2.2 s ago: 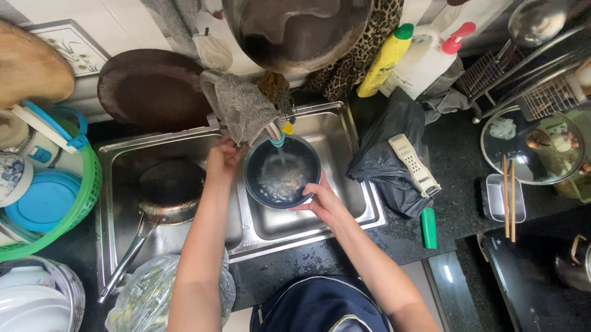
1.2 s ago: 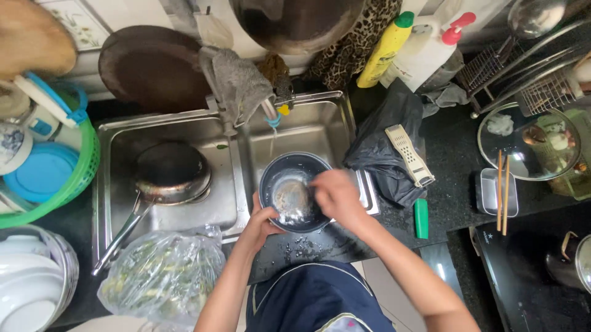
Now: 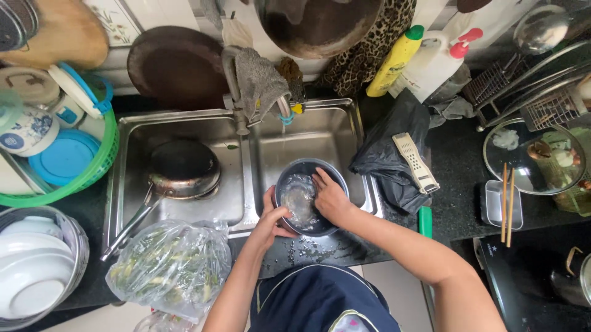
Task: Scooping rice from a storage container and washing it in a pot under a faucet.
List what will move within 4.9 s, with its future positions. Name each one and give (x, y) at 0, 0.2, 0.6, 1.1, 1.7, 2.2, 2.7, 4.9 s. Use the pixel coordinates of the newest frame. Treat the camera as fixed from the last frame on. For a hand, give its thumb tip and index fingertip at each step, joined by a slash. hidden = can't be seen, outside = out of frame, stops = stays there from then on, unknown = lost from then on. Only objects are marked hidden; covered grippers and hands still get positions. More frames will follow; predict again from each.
dark rice cooker pot: (310, 196) (309, 198) (312, 199) (311, 199) (314, 187) (304, 192) (302, 174) hidden
left hand: (287, 213)/(274, 186) (286, 213)/(272, 188) (285, 219)/(276, 184) (284, 218)/(277, 185) (286, 206)/(295, 200) (269, 187)/(296, 197) (242, 210)/(255, 207) unknown
right hand: (320, 205)/(319, 194) (316, 202)/(311, 185) (299, 223)/(286, 211) (303, 211)/(290, 195) (320, 218)/(316, 207) (303, 207)/(314, 206) (325, 160)/(319, 162) outside

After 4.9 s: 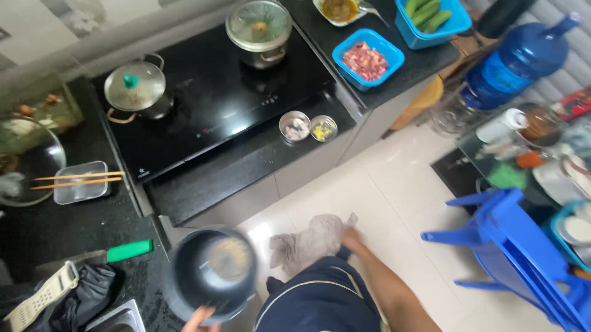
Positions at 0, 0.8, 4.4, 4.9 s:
round yellow lid: (417, 101) (417, 101) (409, 54) (381, 53)
right hand: (334, 237)/(336, 239) (443, 190)/(437, 188) (431, 61)/(433, 62) (406, 61)/(407, 61)

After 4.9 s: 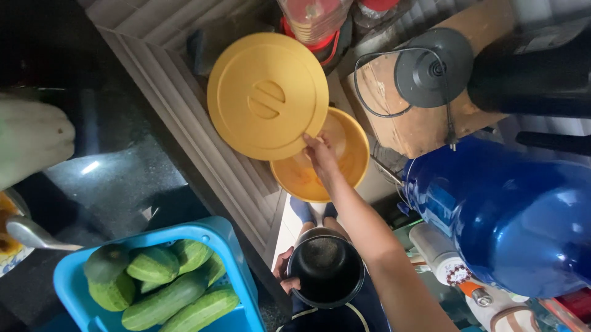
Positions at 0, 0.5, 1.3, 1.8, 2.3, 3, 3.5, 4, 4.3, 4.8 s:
dark rice cooker pot: hidden (323, 267) (312, 251) (315, 239) (314, 237) (320, 236) (319, 230) (318, 231) (318, 233) (314, 239)
round yellow lid: (268, 97) (259, 85) (267, 90) stops
small white scoop bowl: hidden (314, 149) (314, 149) (304, 141) (307, 143) (305, 151) (304, 156) (314, 161) (313, 162) (330, 175)
right hand: (306, 135)/(312, 131) (307, 119)/(308, 117) (329, 156)/(326, 154) (312, 149)/(313, 151) (305, 143)/(309, 146) (308, 140)/(309, 128) (312, 156)/(304, 147) (324, 156)/(322, 156) (324, 162)/(318, 158) (344, 179)/(338, 173)

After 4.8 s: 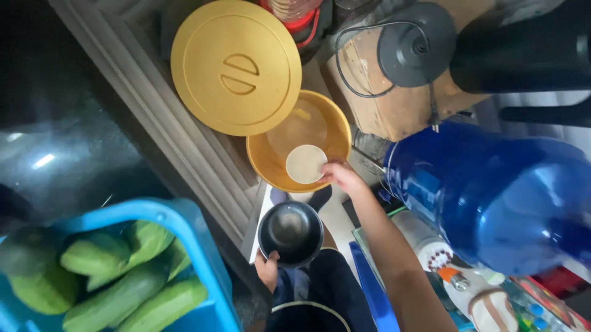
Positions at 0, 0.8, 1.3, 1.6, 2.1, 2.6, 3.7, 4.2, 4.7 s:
dark rice cooker pot: (291, 234) (312, 223) (304, 250) (304, 253) (295, 242) (299, 232) (294, 240) (310, 229) (312, 217)
small white scoop bowl: (306, 164) (316, 243) (331, 162) (305, 137) (314, 129) (293, 148) (290, 156) (328, 211) (340, 230)
left hand: (275, 252)/(272, 243) (292, 249)/(282, 223) (285, 269)/(277, 244) (285, 265)/(276, 243) (275, 257)/(270, 241) (279, 248)/(268, 226) (277, 254)/(268, 237) (293, 250)/(288, 237) (293, 241)/(291, 224)
right hand: (321, 169)/(315, 163) (334, 260)/(330, 247) (332, 180)/(346, 164) (305, 150)/(311, 132) (316, 139)/(315, 125) (300, 149)/(302, 140) (305, 156)/(300, 153) (344, 223)/(342, 203) (344, 248)/(361, 233)

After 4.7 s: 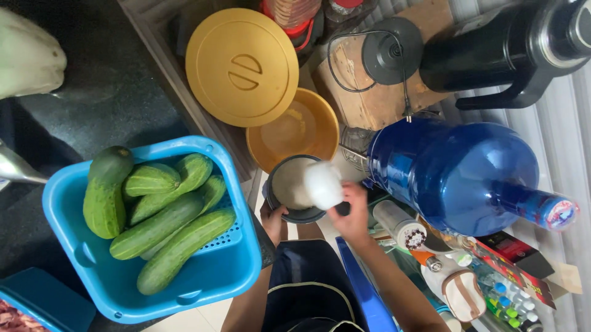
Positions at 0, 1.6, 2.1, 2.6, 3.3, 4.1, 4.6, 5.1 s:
dark rice cooker pot: (300, 189) hidden hidden (286, 232) (275, 254) outside outside outside
round yellow lid: (242, 68) (258, 80) (292, 129) (291, 127) (308, 120) hidden hidden hidden
right hand: (326, 202)/(340, 187) (290, 119)/(288, 115) (312, 157)/(311, 156) (311, 152)/(319, 159) (318, 178)/(326, 158) outside outside outside

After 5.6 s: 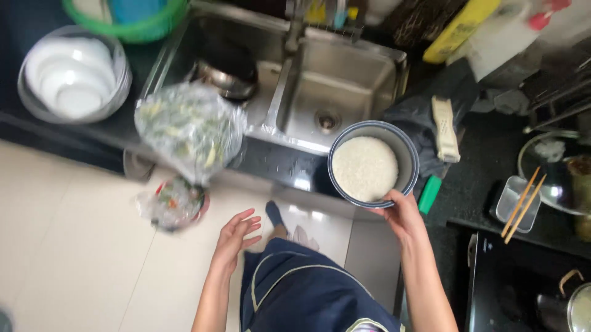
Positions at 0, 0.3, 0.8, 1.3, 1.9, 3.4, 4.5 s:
dark rice cooker pot: (373, 164) (357, 127) (335, 79) (333, 72) (328, 74) (328, 86) (326, 117)
metal faucet handle: (292, 44) (292, 44) (291, 51) (294, 40) (293, 38) (294, 43) (297, 33)
left hand: (247, 220)/(253, 211) (265, 127)/(273, 124) (293, 64)/(293, 52) (294, 63)/(300, 42) (283, 72)/(290, 48) (300, 56)/(304, 59) (306, 104)/(305, 91)
right hand: (386, 196)/(383, 180) (365, 153)/(360, 147) (343, 101)/(348, 97) (345, 91)/(353, 87) (342, 95)/(341, 94) (343, 108)/(337, 105) (351, 133)/(348, 121)

